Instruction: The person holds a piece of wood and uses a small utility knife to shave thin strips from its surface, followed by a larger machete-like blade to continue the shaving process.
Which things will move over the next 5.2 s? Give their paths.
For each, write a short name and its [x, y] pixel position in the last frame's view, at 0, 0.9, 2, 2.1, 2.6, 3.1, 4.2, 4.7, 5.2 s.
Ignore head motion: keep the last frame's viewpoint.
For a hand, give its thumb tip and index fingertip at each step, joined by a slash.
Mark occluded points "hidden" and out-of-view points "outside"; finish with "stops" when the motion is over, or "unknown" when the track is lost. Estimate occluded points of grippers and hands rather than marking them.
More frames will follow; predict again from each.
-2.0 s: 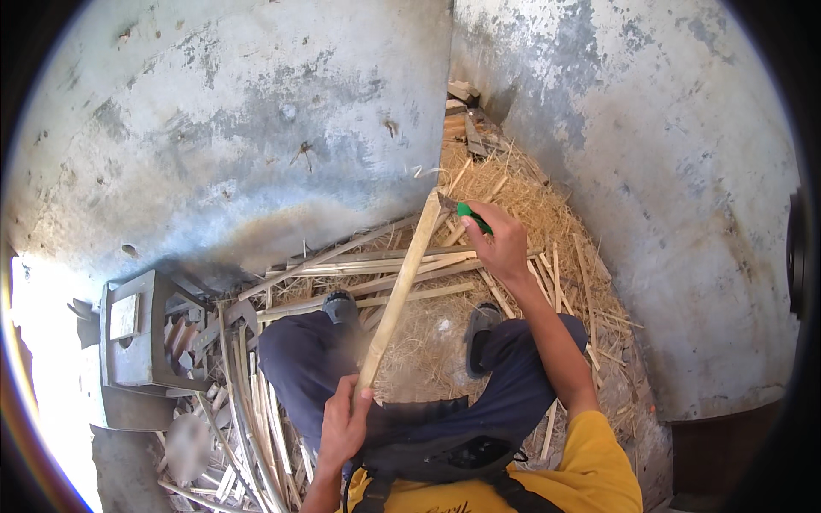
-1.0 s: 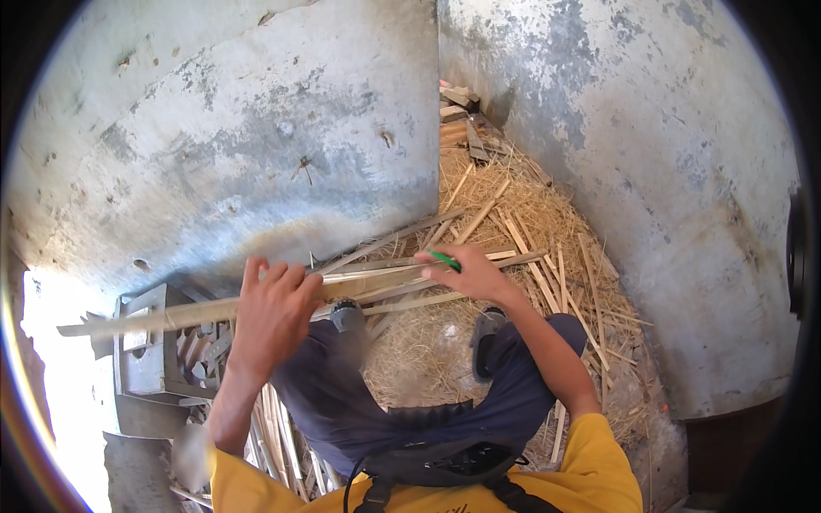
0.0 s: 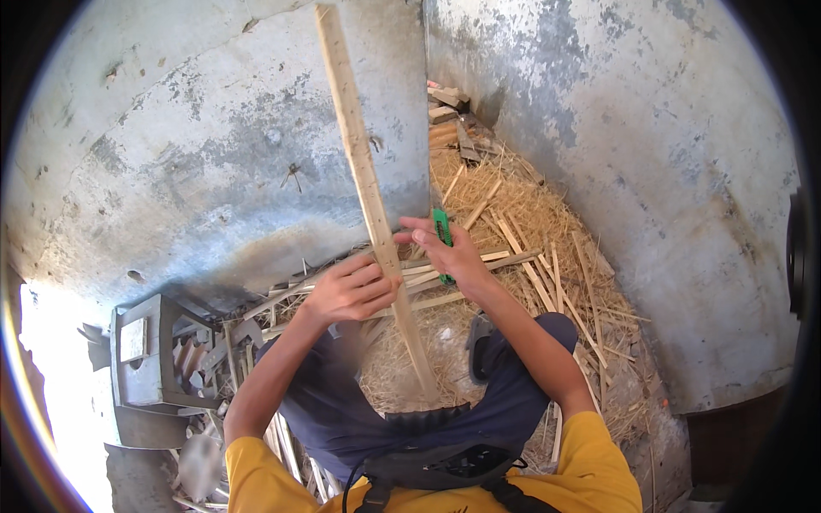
long pale wooden slat: [375, 212] [437, 205] [435, 243] [424, 243] [407, 222] [398, 213] [393, 217] [430, 265] [418, 262]
green utility knife: [443, 231] [487, 215] [489, 226] [479, 225] [410, 315] [397, 319] [407, 287] [477, 211] [484, 217]
left hand: [382, 287]/[397, 280] [376, 256]/[372, 227] [380, 377]/[359, 373] [379, 376]/[364, 372] [385, 363]/[382, 356] [379, 357]/[374, 348] [374, 367]/[356, 375] [382, 406]/[362, 410] [378, 399]/[353, 400]
right hand: [417, 231]/[406, 223] [446, 208]/[447, 204] [452, 224]/[451, 219] [456, 224]/[453, 217] [401, 327]/[406, 301] [395, 332]/[393, 309] [405, 299]/[402, 275] [465, 218]/[467, 204] [460, 211]/[454, 213]

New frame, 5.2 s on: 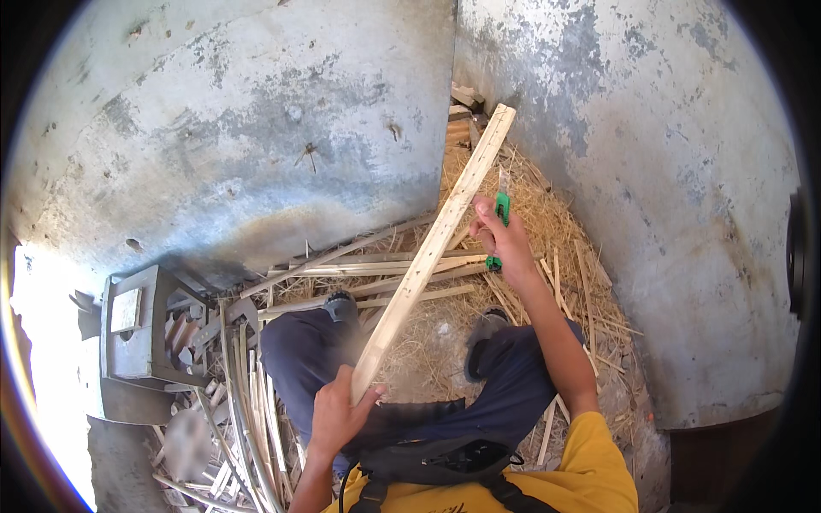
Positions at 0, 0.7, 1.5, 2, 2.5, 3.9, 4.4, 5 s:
long pale wooden slat: [432, 251] [446, 233] [434, 238] [417, 247] [426, 258] [424, 257] [416, 262] [414, 264]
green utility knife: [502, 213] [495, 221] [441, 298] [446, 266] [513, 215] [458, 256] [451, 256] [448, 258]
left hand: [381, 386]/[355, 386] [403, 364]/[380, 345] [403, 356]/[401, 337] [384, 373]/[387, 359] [375, 385]/[367, 379] [378, 384]/[380, 362] [377, 389]/[377, 376] [377, 391]/[375, 386]
right hand: [480, 205]/[472, 206] [464, 221]/[465, 221] [435, 311]/[440, 289] [442, 276]/[446, 258] [514, 212]/[515, 218] [452, 265]/[461, 248] [445, 268]/[454, 248] [443, 268]/[451, 248]

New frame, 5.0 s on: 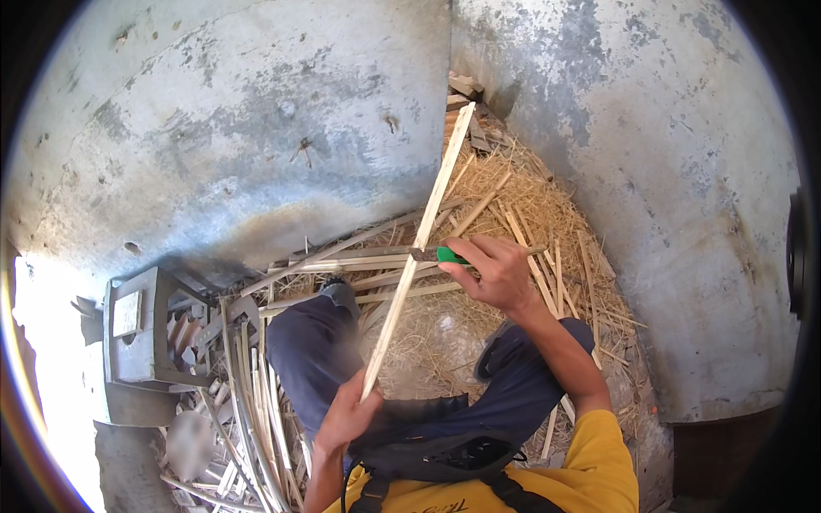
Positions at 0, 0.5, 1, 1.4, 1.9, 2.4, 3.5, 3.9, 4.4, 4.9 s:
long pale wooden slat: [413, 260] [407, 257] [406, 258] [403, 263] [382, 264] [413, 259] [415, 314] [393, 269] [429, 280] [415, 261]
green utility knife: [448, 255] [446, 251] [445, 250] [444, 252] [451, 276] [460, 250] [583, 177] [519, 199] [493, 220] [480, 230]
left hand: [377, 391]/[376, 386] [370, 383]/[362, 381] [369, 386]/[360, 385] [368, 389]/[359, 390] [355, 395]/[342, 388] [370, 395]/[363, 391] [357, 428]/[348, 418] [362, 394]/[346, 397] [392, 382]/[362, 359] [411, 329]/[405, 316]
right hand: [442, 266]/[450, 245] [440, 261]/[448, 241] [440, 260]/[446, 240] [438, 261]/[444, 240] [445, 280]/[441, 265] [452, 260]/[454, 243] [565, 167]/[568, 173] [499, 195]/[491, 199] [459, 225]/[467, 236] [475, 238]/[469, 235]

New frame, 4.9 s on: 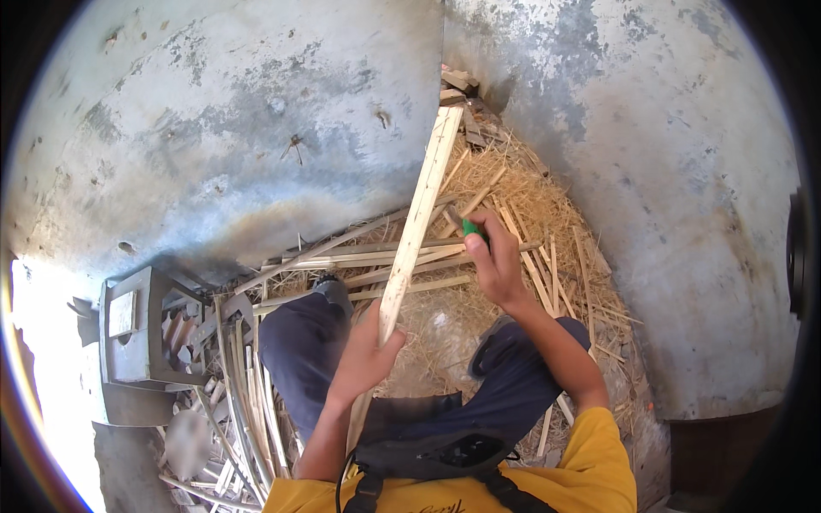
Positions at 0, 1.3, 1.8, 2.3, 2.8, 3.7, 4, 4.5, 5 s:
long pale wooden slat: [405, 259] [394, 265] [389, 265] [399, 289] [387, 307] [417, 275] [410, 273] [410, 262] [399, 267]
green utility knife: [471, 228] [415, 281] [411, 280] [469, 202] [548, 170] [490, 215] [466, 221] [458, 244] [436, 265]
left hand: [401, 328]/[395, 315] [389, 335]/[393, 336] [387, 333]/[391, 335] [388, 355]/[387, 350] [370, 372]/[369, 366] [431, 301]/[423, 271] [430, 290]/[425, 274] [432, 271]/[425, 255] [426, 280]/[413, 262]
right hand: [465, 236]/[459, 233] [410, 294]/[421, 272] [407, 293]/[418, 271] [462, 207]/[471, 196] [529, 164]/[537, 173] [455, 224]/[457, 205] [462, 231]/[460, 216] [452, 252]/[452, 233] [432, 276]/[436, 258]

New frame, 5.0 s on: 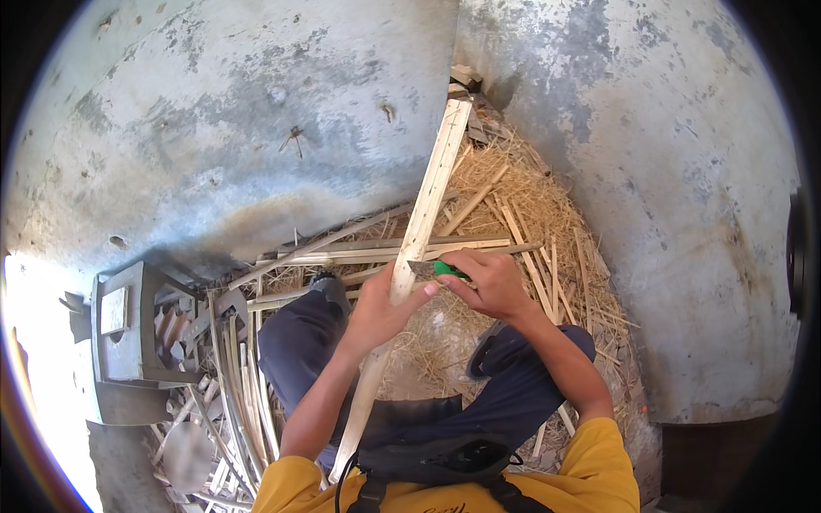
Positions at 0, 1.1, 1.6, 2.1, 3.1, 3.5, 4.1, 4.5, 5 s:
long pale wooden slat: [405, 271] [408, 283] [416, 294] [429, 307] [400, 281] [397, 282] [400, 282] [399, 288] [408, 297]
green utility knife: [445, 269] [473, 229] [512, 190] [488, 220] [436, 282] [435, 281] [437, 272] [450, 252] [549, 185]
left hand: [435, 285]/[420, 264] [429, 302]/[418, 286] [430, 315]/[424, 292] [440, 334]/[430, 309] [430, 302]/[410, 271] [428, 301]/[408, 272] [409, 308]/[403, 277] [409, 312]/[405, 278] [415, 319]/[414, 290]
right hand: [441, 281]/[445, 262] [457, 243]/[467, 229] [498, 196]/[504, 188] [567, 189]/[571, 193] [431, 294]/[437, 278] [429, 294]/[435, 277] [437, 274]/[445, 261] [448, 254]/[452, 241] [545, 188]/[541, 197]

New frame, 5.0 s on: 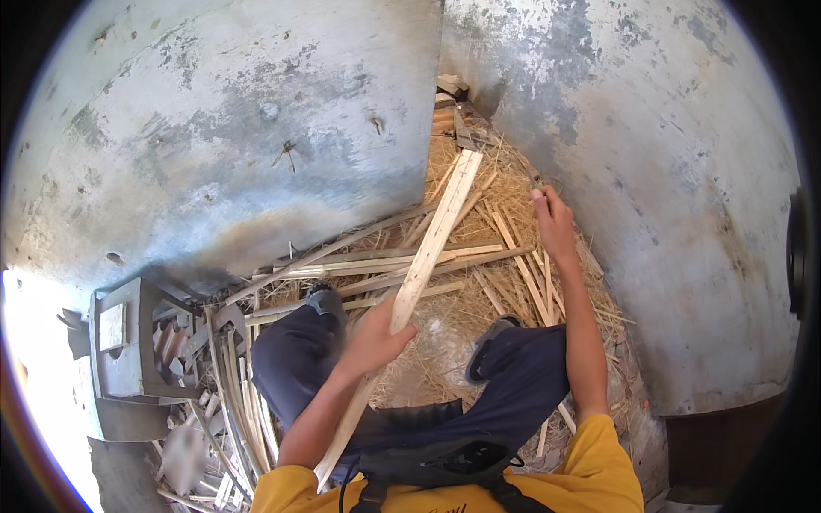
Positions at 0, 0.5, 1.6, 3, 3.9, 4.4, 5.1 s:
long pale wooden slat: [404, 305] [396, 296] [396, 297] [405, 311] [403, 290] [407, 290] [397, 286]
green utility knife: [538, 189] [438, 275] [437, 277] [491, 211] [596, 254] [500, 425] [495, 440]
right hand: [533, 192]/[530, 201] [431, 288]/[436, 271] [431, 289]/[435, 272] [484, 215]/[488, 210] [587, 259]/[588, 253] [498, 415]/[503, 418] [491, 425]/[495, 427]

